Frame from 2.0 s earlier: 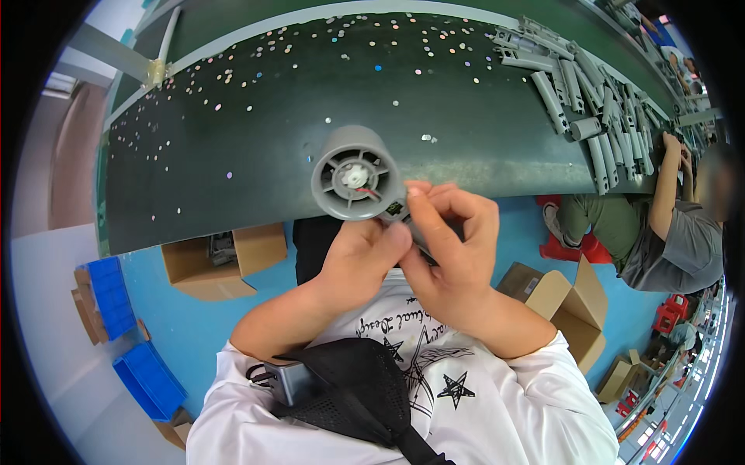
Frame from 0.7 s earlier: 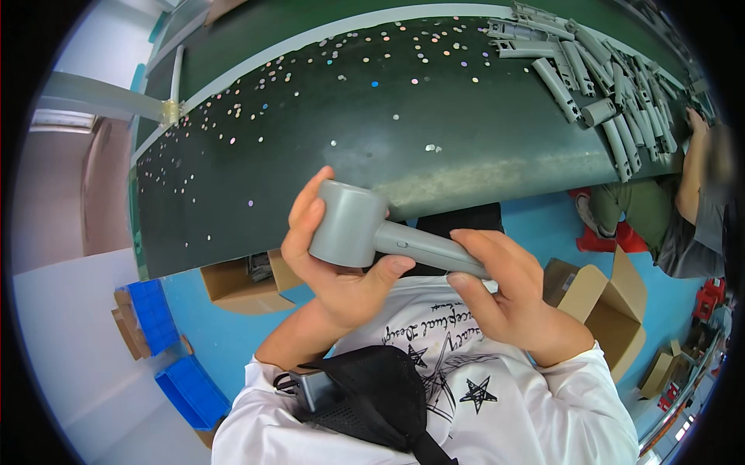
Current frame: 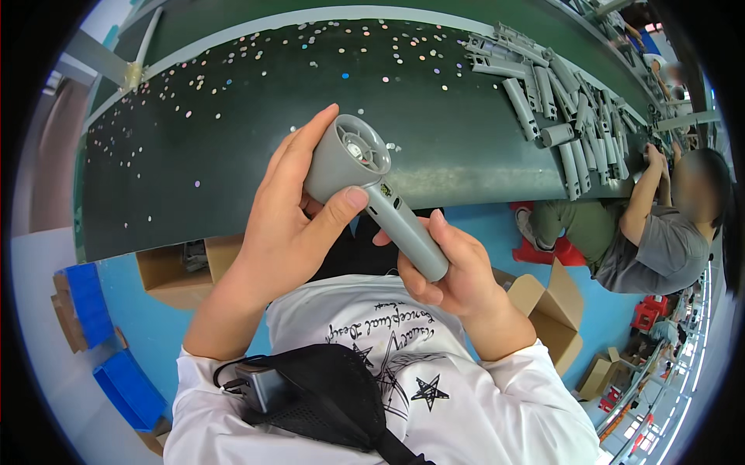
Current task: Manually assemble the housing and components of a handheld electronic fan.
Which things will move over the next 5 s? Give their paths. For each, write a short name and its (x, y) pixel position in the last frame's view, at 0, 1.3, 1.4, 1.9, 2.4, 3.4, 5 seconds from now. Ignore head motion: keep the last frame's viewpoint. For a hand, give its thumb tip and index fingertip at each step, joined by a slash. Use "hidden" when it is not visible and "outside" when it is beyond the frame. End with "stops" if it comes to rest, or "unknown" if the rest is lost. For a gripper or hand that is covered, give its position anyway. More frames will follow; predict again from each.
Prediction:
grey handheld fan: (375, 195) (374, 195) (373, 191) (357, 205) (431, 26) outside hidden
left hand: (363, 191)/(332, 115) (348, 177)/(322, 130) (344, 176)/(318, 127) (373, 244)/(302, 126) (340, 74)/(332, 34) (376, 113)/(376, 115) (336, 94)/(333, 100)
right hand: (439, 208)/(382, 236) (463, 256)/(406, 219) (458, 253)/(405, 214) (414, 248)/(389, 216) (478, 69)/(455, 53) outside (333, 51)/(342, 51)

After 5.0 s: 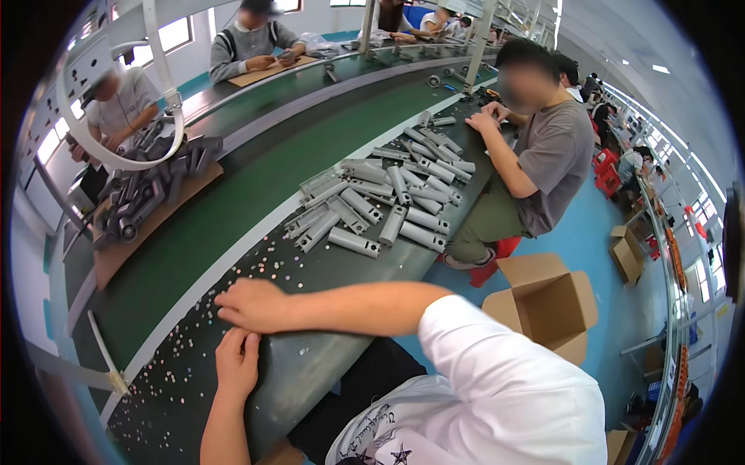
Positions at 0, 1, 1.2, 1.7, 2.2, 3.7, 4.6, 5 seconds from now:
left hand: (250, 337)/(252, 340) (248, 348)/(249, 352) (246, 347)/(248, 353) (244, 352)/(250, 354) (244, 357)/(253, 357) stops
right hand: (226, 312)/(231, 304) (238, 326)/(238, 326) stops

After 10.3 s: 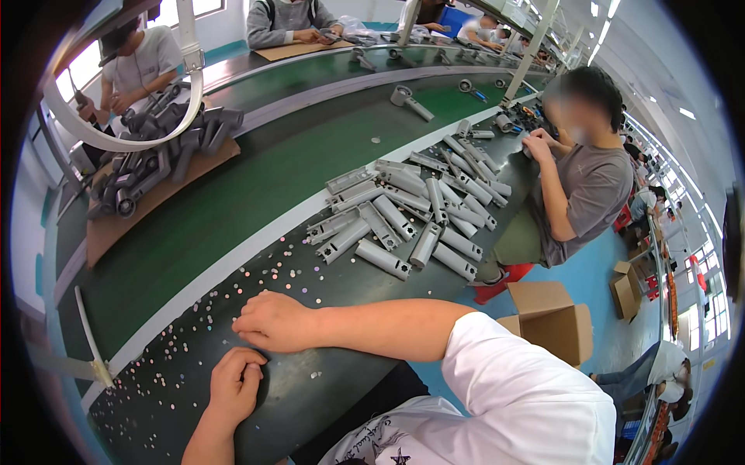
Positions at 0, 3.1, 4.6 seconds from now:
grey handheld fan with blue battery: (470, 88) (470, 88) (311, 205)
left hand: (252, 366)/(260, 364) (252, 367)/(262, 364) (234, 342)/(253, 339)
right hand: (248, 337)/(242, 332) (249, 337)/(244, 333) (352, 203)/(324, 165)

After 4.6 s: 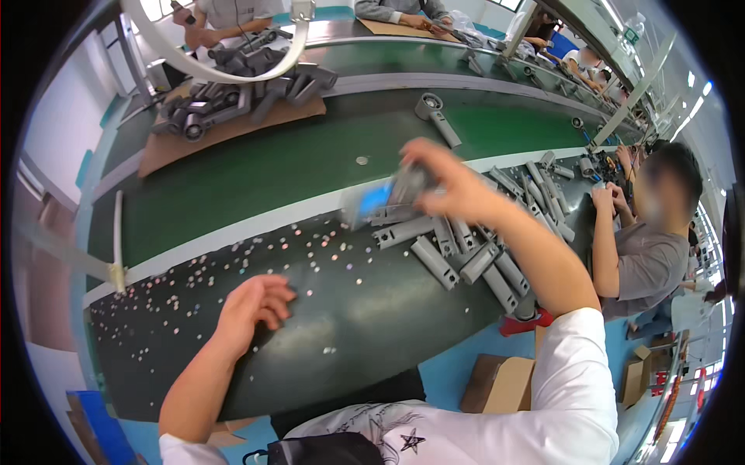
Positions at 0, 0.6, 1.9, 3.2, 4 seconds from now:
grey handheld fan with blue battery: (393, 193) (256, 315) (249, 344) (270, 399) (276, 408)
grey plastic handle cover: hidden hidden hidden (361, 351) (313, 402)
grey plastic handle cover: hidden hidden (393, 239) (337, 295) (337, 295)
left hand: (264, 293)/(283, 296) (257, 305)/(280, 315) (233, 315)/(270, 311) (284, 392)/(297, 364) (260, 411)/(301, 369)
right hand: (425, 199)/(409, 153) (437, 134)/(450, 126) (405, 242)/(402, 230) (376, 367)/(366, 347) (328, 415)/(318, 398)

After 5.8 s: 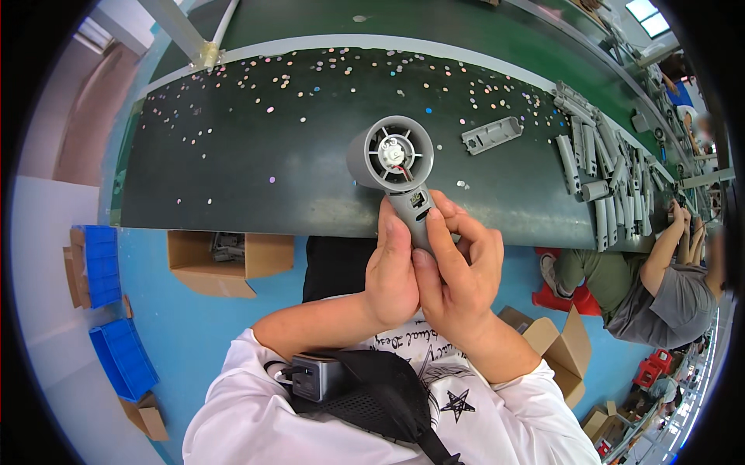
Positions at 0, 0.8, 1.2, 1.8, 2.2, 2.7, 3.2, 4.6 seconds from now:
grey handheld fan with blue battery: (405, 192) (418, 211) (426, 235) (425, 225) (430, 240) (437, 234) (446, 225) outside
grey plastic handle cover: (419, 219) (450, 241) (461, 262) (456, 252) (451, 253) (464, 261) (467, 263) hidden
left hand: (387, 222)/(431, 178) (424, 231)/(387, 160) (449, 269)/(388, 174) (431, 249)/(384, 157) (432, 266)/(400, 175) (440, 262)/(412, 175) (454, 247)/(420, 155) (454, 160)/(450, 162)
right hand: (427, 254)/(431, 216) (453, 275)/(452, 242) (453, 290)/(469, 263) (456, 292)/(468, 253) (445, 296)/(446, 264) (462, 291)/(469, 237) (487, 255)/(446, 249) outside

